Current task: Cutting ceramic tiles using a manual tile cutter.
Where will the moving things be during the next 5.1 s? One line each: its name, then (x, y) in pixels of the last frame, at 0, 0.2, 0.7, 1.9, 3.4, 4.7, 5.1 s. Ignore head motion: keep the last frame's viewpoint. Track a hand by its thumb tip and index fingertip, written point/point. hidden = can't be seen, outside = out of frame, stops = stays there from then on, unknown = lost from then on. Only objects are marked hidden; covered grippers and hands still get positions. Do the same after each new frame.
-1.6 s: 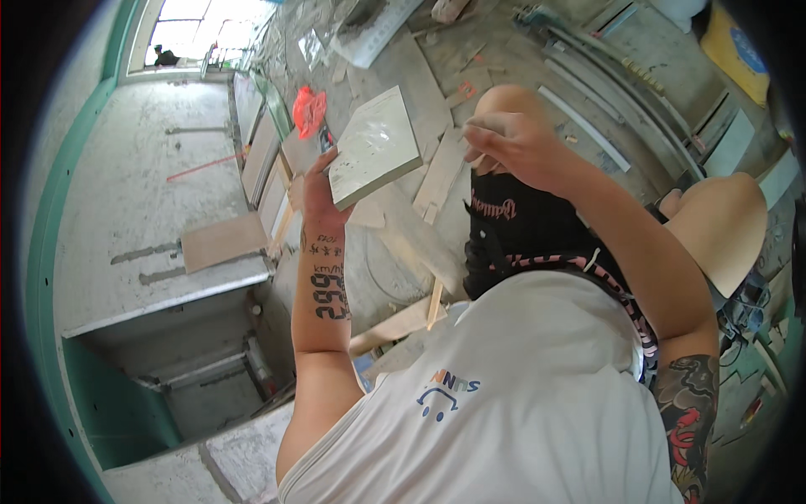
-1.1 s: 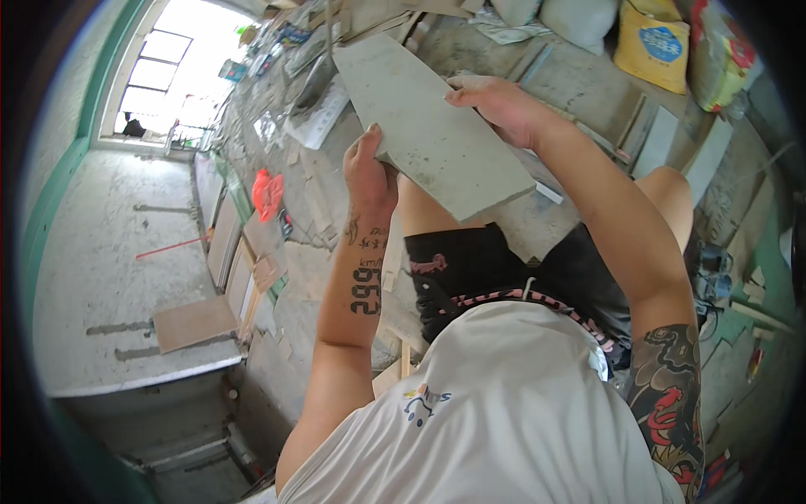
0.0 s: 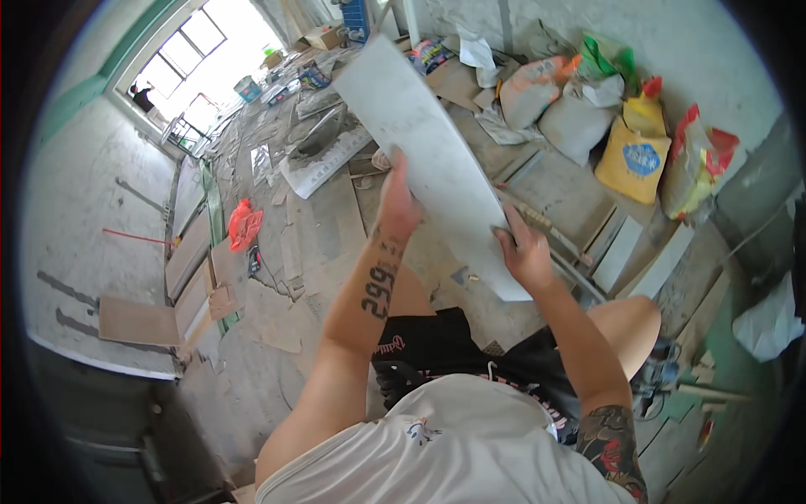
long light grey ceramic tile: (435, 170) (454, 174) (496, 201) (514, 243) (494, 229) (444, 230) (454, 233)
left hand: (400, 151)/(426, 142) (430, 178)/(444, 175) (473, 225)/(471, 225) (488, 259)/(484, 252) (482, 242)/(483, 241) (392, 206)/(406, 210) (398, 203)/(412, 205)
right hand: (499, 234)/(504, 204) (500, 247)/(506, 224) (558, 197)/(573, 156) (532, 237)/(538, 229) (521, 195)/(522, 195) (531, 280)/(525, 290) (509, 289)/(513, 293)

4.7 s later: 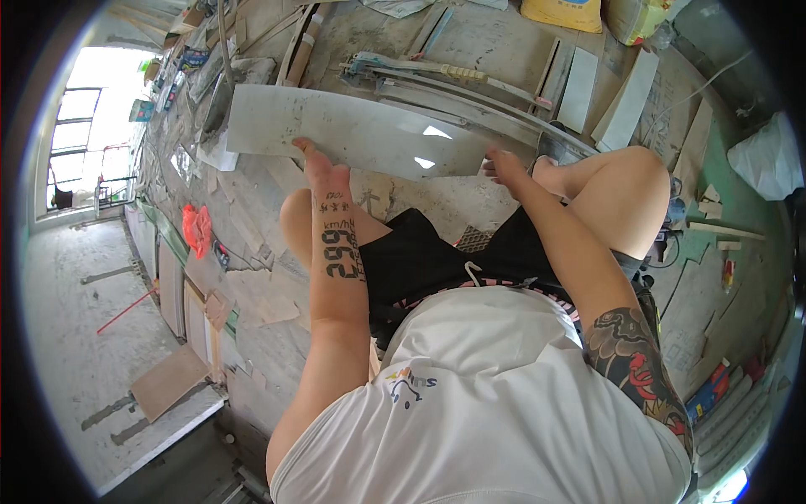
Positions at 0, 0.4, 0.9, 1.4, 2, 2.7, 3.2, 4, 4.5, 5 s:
long light grey ceramic tile: (365, 132) (382, 129) (429, 140) (443, 135) (449, 120) (456, 101) (469, 98) hidden hidden (472, 96)
left hand: (294, 137)/(315, 132) (303, 129)/(322, 122) (371, 136)/(384, 146) (404, 136)/(414, 150) (415, 114)/(426, 120) (427, 112)/(429, 116) (426, 103)/(430, 110) (432, 101)/(436, 106) (436, 104)/(436, 115) (431, 110)/(430, 117)
right hand: (489, 147)/(488, 159) (467, 165)/(474, 166) (502, 178)/(509, 176) (516, 183)/(522, 184) (522, 161)/(530, 163) (525, 147)/(533, 149) (532, 142)/(533, 141) (511, 180)/(511, 184) (504, 187)/(507, 191) (507, 180)/(512, 182)

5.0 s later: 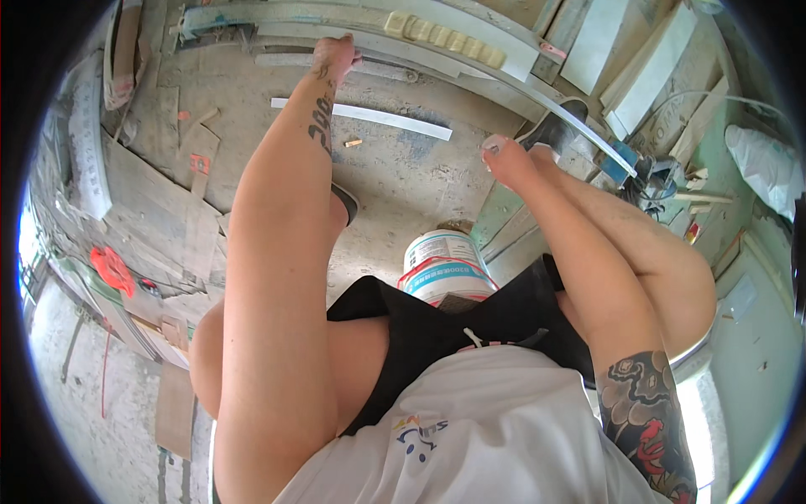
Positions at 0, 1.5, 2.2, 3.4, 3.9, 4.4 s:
tile cutter lever handle with taped grip: (443, 39) (448, 23) outside hidden hidden (671, 197)
left hand: (349, 36)/(347, 46) (502, 307)/(503, 274) (487, 279)/(479, 254) (495, 278)/(487, 242) (479, 256)/(463, 226) (392, 72)/(385, 84)
right hand: (478, 154)/(482, 150) (470, 31)/outside outside (672, 195)/(682, 186) (672, 201)/(681, 192) (672, 213)/(681, 204)

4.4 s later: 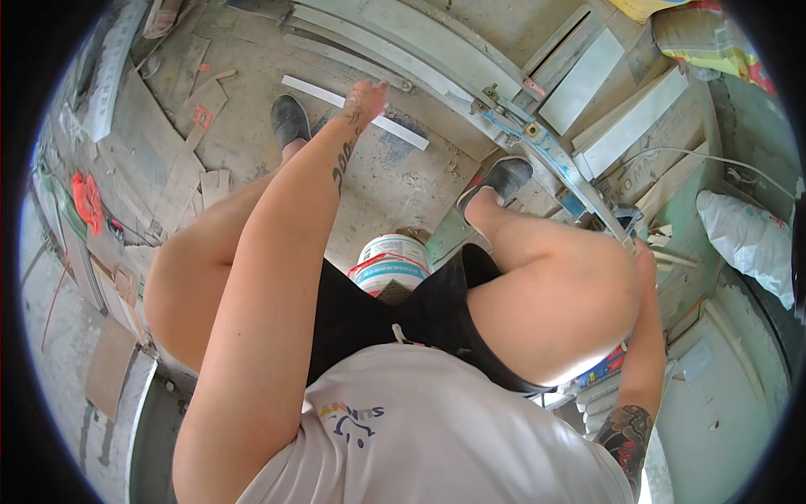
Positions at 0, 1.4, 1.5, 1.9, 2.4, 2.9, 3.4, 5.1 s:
long light grey ceramic tile: (435, 44) (452, 66) (452, 65) (449, 60) (449, 57) (453, 53) (442, 54) (428, 62)
tile cutter lever handle with taped grip: (623, 237) (622, 250) (624, 251) (623, 243) (626, 249) (607, 220) (622, 235) (617, 229)
left hand: (388, 81)/(380, 90) (388, 76)/(390, 60) (389, 75)/(392, 61) (390, 66)/(394, 63) (399, 56)/(392, 78) (395, 60)/(391, 73) (396, 58)/(391, 72) (371, 56)/(361, 68)
right hand: (623, 252)/(634, 245) (622, 258)/(628, 257) (624, 260)/(630, 259) (624, 258)/(632, 253) (626, 260)/(632, 255) (607, 232)/(615, 230) (613, 241)/(623, 236) (456, 205)/(461, 204)

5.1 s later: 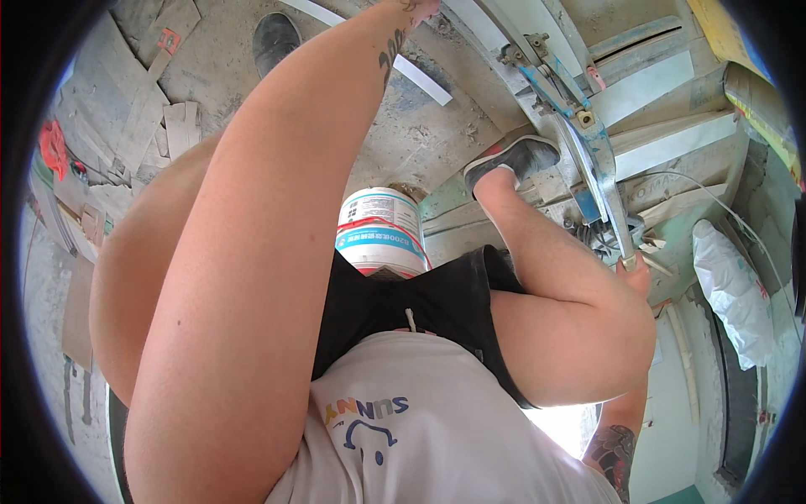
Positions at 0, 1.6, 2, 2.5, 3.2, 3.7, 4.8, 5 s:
long light grey ceramic tile: (516, 19) (546, 52) (548, 51) (514, 26) (507, 12) (510, 15) (540, 25) (531, 21)
tile cutter lever handle with taped grip: (628, 258) (631, 183) (622, 115) (585, 49) (562, 35) (556, 39) (565, 13) (548, 9)
left hand: outside (505, 28)/(493, 36) (509, 29)/(489, 40) (511, 34)/(491, 42) (511, 35)/(491, 41) (509, 37)/(491, 43) (512, 27)/(496, 37) (502, 24)/(487, 34)
right hand: (477, 170)/(480, 168) (609, 182)/(620, 187) (592, 123)/(609, 126) (560, 61)/(588, 73) (539, 43)/(575, 15) (534, 45)/outside (543, 23)/(572, 19) (532, 19)/(560, 15)

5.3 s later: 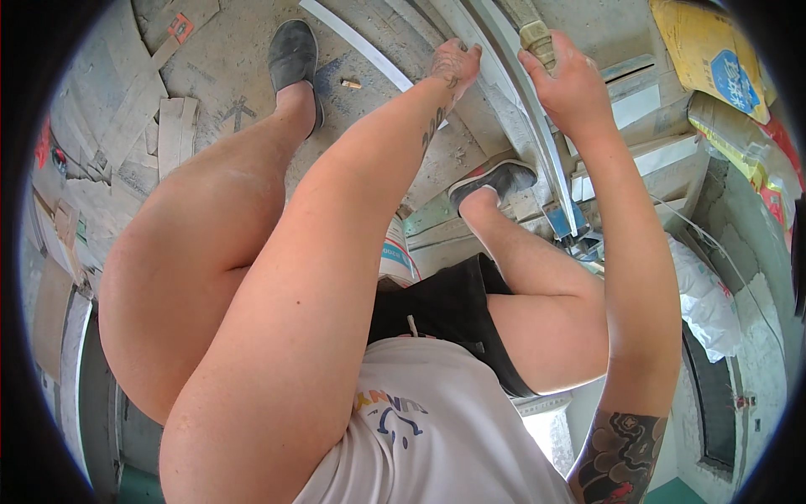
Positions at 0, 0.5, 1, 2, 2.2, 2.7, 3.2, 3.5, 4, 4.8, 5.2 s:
long light grey ceramic tile: (501, 44) outside outside outside outside outside outside (461, 19) (435, 12) (404, 8) (414, 15)
tile cutter lever handle with taped grip: (539, 45) (537, 49) (526, 44) (529, 43) (539, 44) (541, 50) (558, 76) stops
narrow notched tile offcut: hidden (468, 68) (439, 40) (381, 58) (396, 58) (408, 69) stops
left hand: (481, 50)/(463, 50) (474, 50)/(459, 50) (461, 47)/(450, 58) (410, 86)/(401, 96) (420, 96)/(404, 99) outside outside outside outside outside outside
right hand: (523, 56)/(546, 50) (521, 58)/(545, 50) (513, 54)/(537, 48) (514, 53)/(538, 49) (521, 57)/(543, 52) (516, 57)/(519, 49) (574, 101)/(573, 99) (526, 117)/(527, 118) (524, 107)/(522, 112) (523, 104)/(512, 108) (526, 111)/(521, 115)

